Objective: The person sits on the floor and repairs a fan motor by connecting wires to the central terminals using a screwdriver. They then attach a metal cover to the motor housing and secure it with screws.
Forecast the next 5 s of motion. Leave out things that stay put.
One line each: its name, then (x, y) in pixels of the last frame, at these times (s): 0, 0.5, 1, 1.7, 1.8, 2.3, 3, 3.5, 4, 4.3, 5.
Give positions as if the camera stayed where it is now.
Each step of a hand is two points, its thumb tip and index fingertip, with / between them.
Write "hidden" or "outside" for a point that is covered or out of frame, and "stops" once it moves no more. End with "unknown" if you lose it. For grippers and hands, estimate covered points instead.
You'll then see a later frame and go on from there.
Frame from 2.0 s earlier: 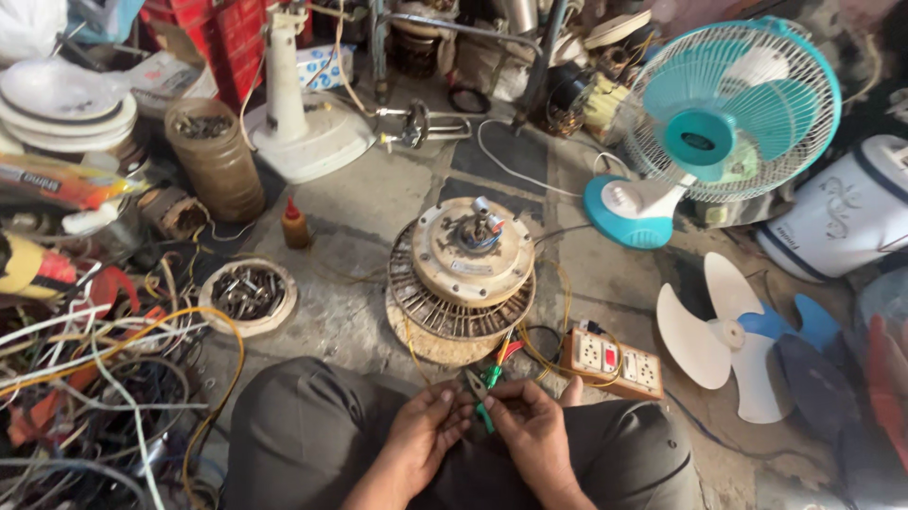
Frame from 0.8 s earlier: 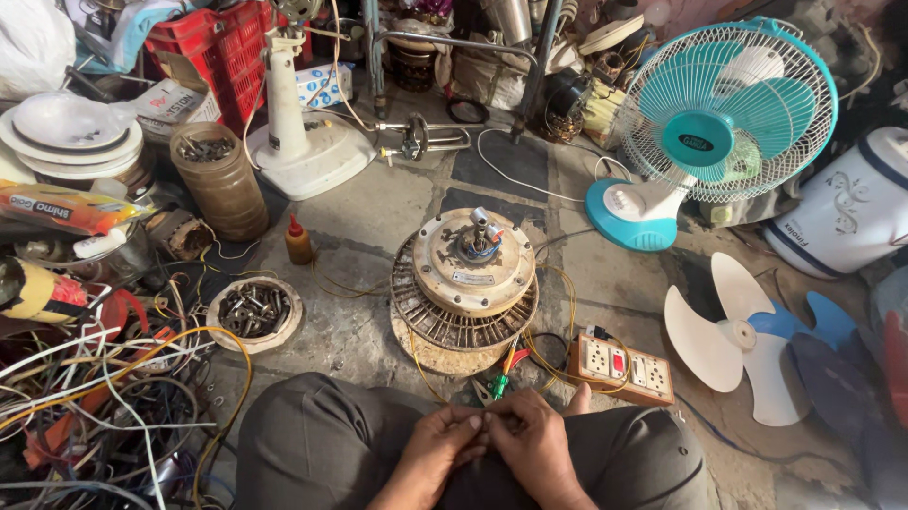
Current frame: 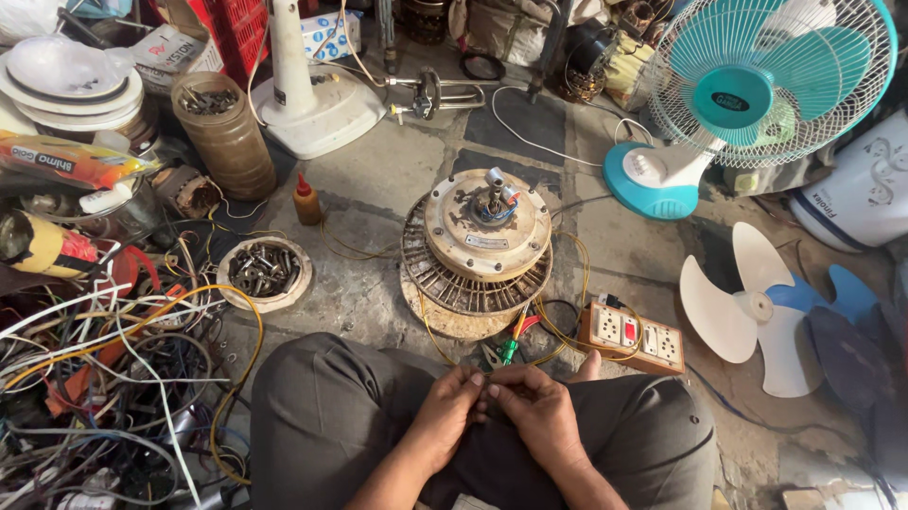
left hand: (482, 376)/(486, 384) (482, 378)/(486, 385) (481, 371)/(482, 371) (431, 219)/(432, 248) (434, 228)/(441, 260) (441, 250)/(455, 274) (438, 241)/(434, 258) (529, 208)/(474, 159) (517, 207)/(477, 161) (512, 207)/(480, 162) (521, 198)/(502, 171)
right hand: (495, 391)/(493, 380) (492, 391)/(489, 382) (488, 376)/(490, 369) (526, 335)/(523, 327) (533, 321)/(531, 312) (525, 280)/(524, 274) (545, 282)/(546, 279) (541, 279)/(540, 274) (526, 269)/(525, 262) (528, 269)/(527, 262) (532, 265)/(542, 247)

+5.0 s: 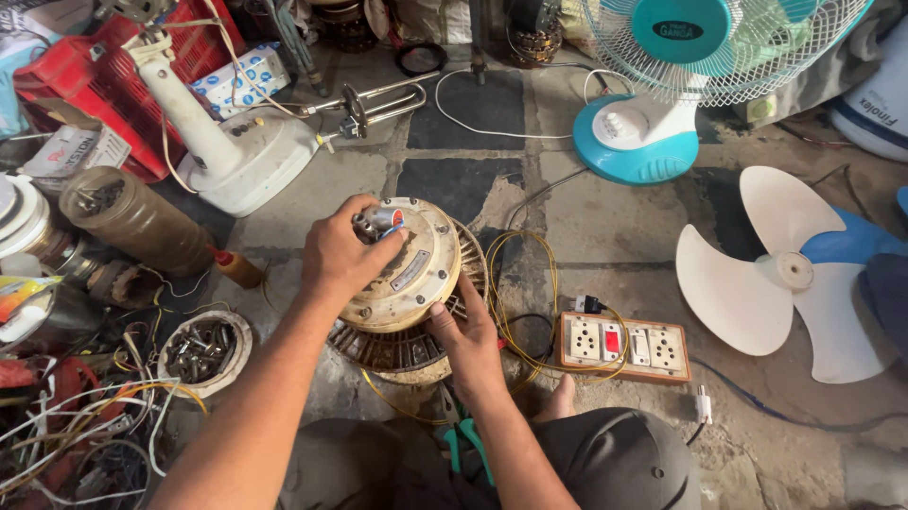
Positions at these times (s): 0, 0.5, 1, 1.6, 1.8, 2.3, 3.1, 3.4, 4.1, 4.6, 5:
cream ceiling fan motor: (402, 265) (385, 293) (354, 310) (370, 302) (376, 308) (377, 301) (352, 308) stops
left hand: (400, 233)/(376, 205) (328, 255)/(336, 246) (280, 289)/(302, 275) (281, 285)/(305, 273) stops
right hand: (434, 306)/(457, 273) (367, 328)/(407, 248) (281, 372)/(355, 233) (300, 326)/(349, 240) (333, 313)/(336, 289) (286, 333)/(287, 323) (285, 332)/(288, 321) (278, 329)/(284, 319) (280, 325)/(291, 317) (269, 323)/(301, 327) (282, 317)/(319, 314)

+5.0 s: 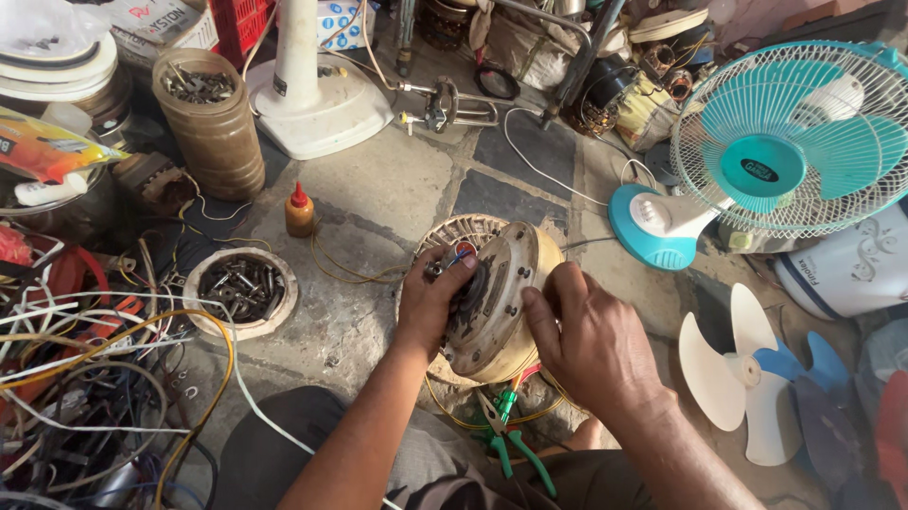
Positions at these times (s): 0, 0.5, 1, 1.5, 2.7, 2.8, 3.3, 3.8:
cream ceiling fan motor: (502, 300) (504, 300) (507, 296) (498, 289) (503, 294) (503, 294) (506, 307) (543, 323)
left hand: (468, 261)/(457, 248) (471, 260)/(461, 250) (470, 257)/(468, 255) (458, 253)/(465, 249) (465, 250)/(468, 246) (465, 251)/(468, 247) (468, 261)/(466, 254) (576, 294)/(549, 253)
right hand: (527, 295)/(556, 303) (519, 289)/(551, 301) (522, 284)/(553, 289) (522, 297)/(523, 279) (524, 295)/(528, 294) (522, 300)/(527, 297) (528, 309)/(549, 311) (572, 358)/(556, 334)

